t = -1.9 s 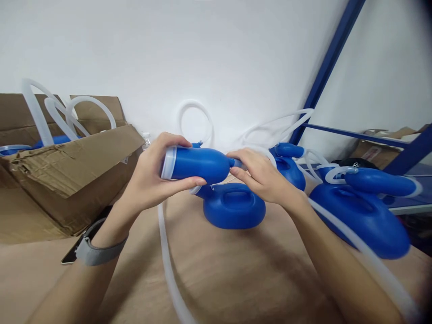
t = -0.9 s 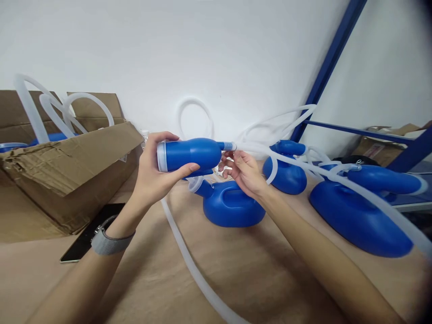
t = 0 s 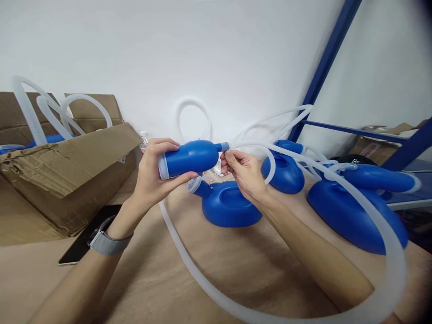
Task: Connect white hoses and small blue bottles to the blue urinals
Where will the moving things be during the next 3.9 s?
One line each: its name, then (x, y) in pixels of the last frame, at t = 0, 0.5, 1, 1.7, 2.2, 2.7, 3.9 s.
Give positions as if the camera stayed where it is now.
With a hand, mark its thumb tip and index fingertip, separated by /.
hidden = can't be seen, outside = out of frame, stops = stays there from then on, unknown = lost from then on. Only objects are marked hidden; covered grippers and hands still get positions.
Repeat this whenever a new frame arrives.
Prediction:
small blue bottle: (191, 158) (193, 159) (195, 159) (194, 160) (196, 160) (193, 158) (72, 115)
white corrugated hose: (358, 313) (367, 314) (335, 305) outside outside outside (261, 168)
left hand: (198, 176)/(176, 149) (198, 170)/(178, 149) (199, 171)/(181, 149) (199, 170)/(179, 150) (201, 170)/(181, 149) (194, 163)/(177, 149) (88, 116)/(33, 92)
right hand: (224, 149)/(220, 160) (223, 151)/(220, 161) (222, 152)/(219, 161) (224, 151)/(222, 164) (224, 151)/(221, 161) (222, 153)/(215, 153) (235, 195)/(230, 182)

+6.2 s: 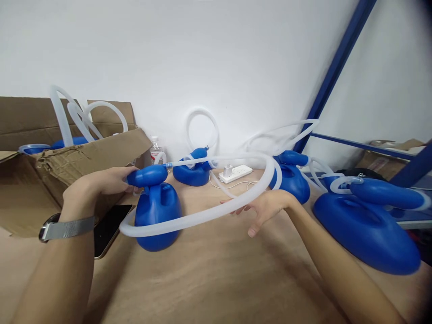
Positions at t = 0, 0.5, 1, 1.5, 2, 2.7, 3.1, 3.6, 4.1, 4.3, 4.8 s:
small blue bottle: (149, 176) (152, 166) (154, 163) stops
blue urinal: (157, 216) (157, 200) (164, 194) stops
white corrugated hose: (233, 205) (219, 195) (198, 186) (120, 206) (184, 193) stops
small blue bottle: (198, 155) (198, 155) (198, 155) (198, 155) (198, 155) (234, 180) (230, 185) (226, 186) (230, 184) (229, 186) (236, 187)
blue urinal: (191, 172) (191, 172) (191, 172) (191, 172) (197, 173) (214, 203) (214, 206) (217, 216) (219, 210) (216, 209) (217, 204)
white corrugated hose: (279, 175) (279, 175) (279, 175) (279, 175) (279, 175) (312, 183) (331, 196) (346, 211) stops
translucent cap with tab: (190, 161) (190, 161) (190, 161) (190, 161) (190, 161) (238, 188) (232, 192) (230, 200) (230, 206) (204, 205) (171, 227)
left hand: (139, 188)/(142, 177) (147, 172)/(137, 155) (198, 234)/(195, 155) (176, 197)/(175, 173) (165, 198)/(172, 171) (179, 192)/(183, 179) (203, 186)/(208, 184) (229, 206)/(227, 188) (226, 206)/(215, 208) (204, 208)/(194, 212) (170, 224)/(180, 216)
right hand: (253, 242)/(223, 204) (232, 205)/(226, 168) (241, 167)/(233, 140) (211, 158)/(219, 143) (213, 171)/(217, 162) (240, 198)/(231, 164) (224, 204)/(218, 177) (219, 201)/(212, 181) (223, 200)/(220, 180) (223, 197)/(218, 183) (232, 194)/(225, 183)

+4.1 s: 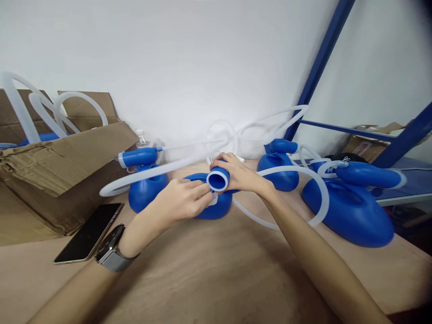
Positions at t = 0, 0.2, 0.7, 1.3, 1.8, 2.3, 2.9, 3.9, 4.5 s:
blue urinal: (209, 202) (205, 200) (206, 196) (215, 204) (207, 197) (207, 197) (220, 204) (198, 195) (193, 193)
white corrugated hose: (325, 196) (325, 196) (325, 196) (325, 196) (325, 196) (325, 196) (363, 213) (329, 203) (331, 202)
translucent cap with tab: (211, 198) (189, 198) (158, 223) (144, 234) (124, 249) stops
white ring: (217, 182) (215, 184) (223, 183) (207, 182) (187, 200) hidden hidden (169, 209) (169, 209)
left hand: (214, 197)/(204, 200) (193, 201)/(183, 205) (159, 219)/(170, 210) (212, 190)/(206, 198) (184, 209)/(180, 214) unknown
right hand: (213, 191)/(209, 172) (213, 188)/(208, 175) (222, 185)/(215, 174) (204, 189)/(205, 170) (213, 185)/(209, 169) (226, 189)/(214, 164) (230, 152)/(237, 169) (222, 158)/(234, 163) (223, 158)/(230, 164)

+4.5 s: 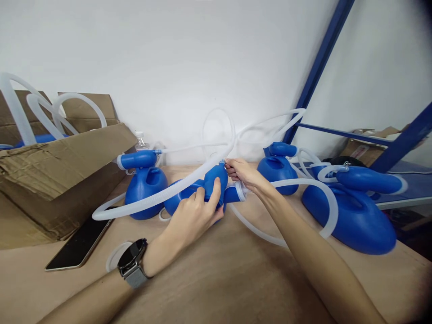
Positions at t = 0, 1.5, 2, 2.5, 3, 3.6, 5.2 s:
small blue bottle: (216, 183) (224, 186) (225, 184) (225, 185) (227, 185) (224, 181) (190, 217)
blue urinal: (192, 197) (204, 195) (197, 189) (198, 191) (196, 190) (213, 200) (216, 195)
white corrugated hose: (333, 208) hidden hidden hidden (378, 243) (376, 224) (381, 208)
left hand: (216, 203)/(216, 179) (221, 197)/(216, 174) (221, 200)/(215, 176) (223, 195)/(222, 177) (224, 199)/(219, 174) (223, 200)/(219, 182) (196, 204)/(198, 197)

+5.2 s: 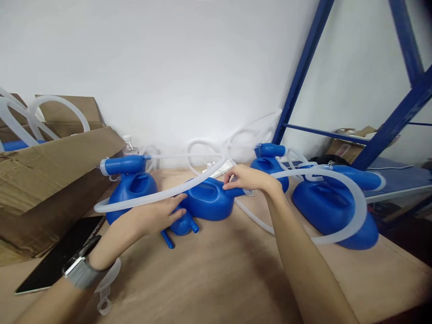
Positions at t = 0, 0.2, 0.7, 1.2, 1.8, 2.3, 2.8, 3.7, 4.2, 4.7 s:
small blue bottle: (180, 223) (149, 274) stops
blue urinal: (207, 199) (203, 210) (192, 220) (193, 220) (189, 220) (190, 218) (189, 219) (192, 220) (189, 218) (187, 206)
white corrugated hose: (360, 205) (332, 197) (324, 188) (325, 190) (347, 198) (352, 225) stops
white ring: hidden hidden hidden hidden (228, 188) (229, 186) (227, 184) (234, 190) (250, 190) (196, 238)
left hand: (185, 210)/(188, 202) (197, 223)/(210, 208) (200, 197)/(200, 196) (200, 197)/(196, 199) (196, 196)/(192, 199) (198, 195)/(193, 195) (197, 194)/(192, 197) (201, 197)/(199, 195) (197, 196)/(194, 194) (183, 186)/(191, 180)
right hand: (223, 189)/(226, 189) (216, 195)/(216, 193) (205, 190)/(208, 194) (205, 174)/(206, 182) (245, 137)/(239, 144) (226, 182)/(235, 189) (222, 187)/(239, 189) (227, 180)/(243, 193) (250, 178)/(258, 198) (189, 247)/(200, 240)

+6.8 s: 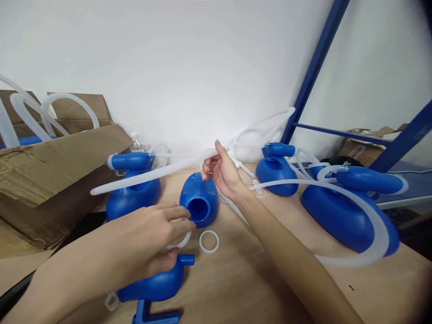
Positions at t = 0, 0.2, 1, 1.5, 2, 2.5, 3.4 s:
white corrugated hose: (165, 170) (163, 175) (186, 185) (186, 184) (180, 186) (162, 193) (159, 186)
blue urinal: (199, 199) (199, 199) (207, 206) (210, 203) (208, 204) (211, 205) (204, 204)
white ring: (181, 239) (198, 219) (194, 206) (190, 203) (191, 206) (189, 206) (187, 205)
left hand: (175, 247)/(191, 242) (193, 229)/(205, 222) (196, 213)/(201, 201) (191, 211)/(198, 197) (195, 210)/(209, 202) (204, 184)/(209, 194) (192, 184)/(198, 156)
right hand: (215, 135)/(205, 164) (203, 151)/(201, 174) (188, 176)/(195, 188) (192, 170)/(200, 187) (193, 170)/(198, 186) (194, 171)/(198, 185) (200, 170)/(198, 180)

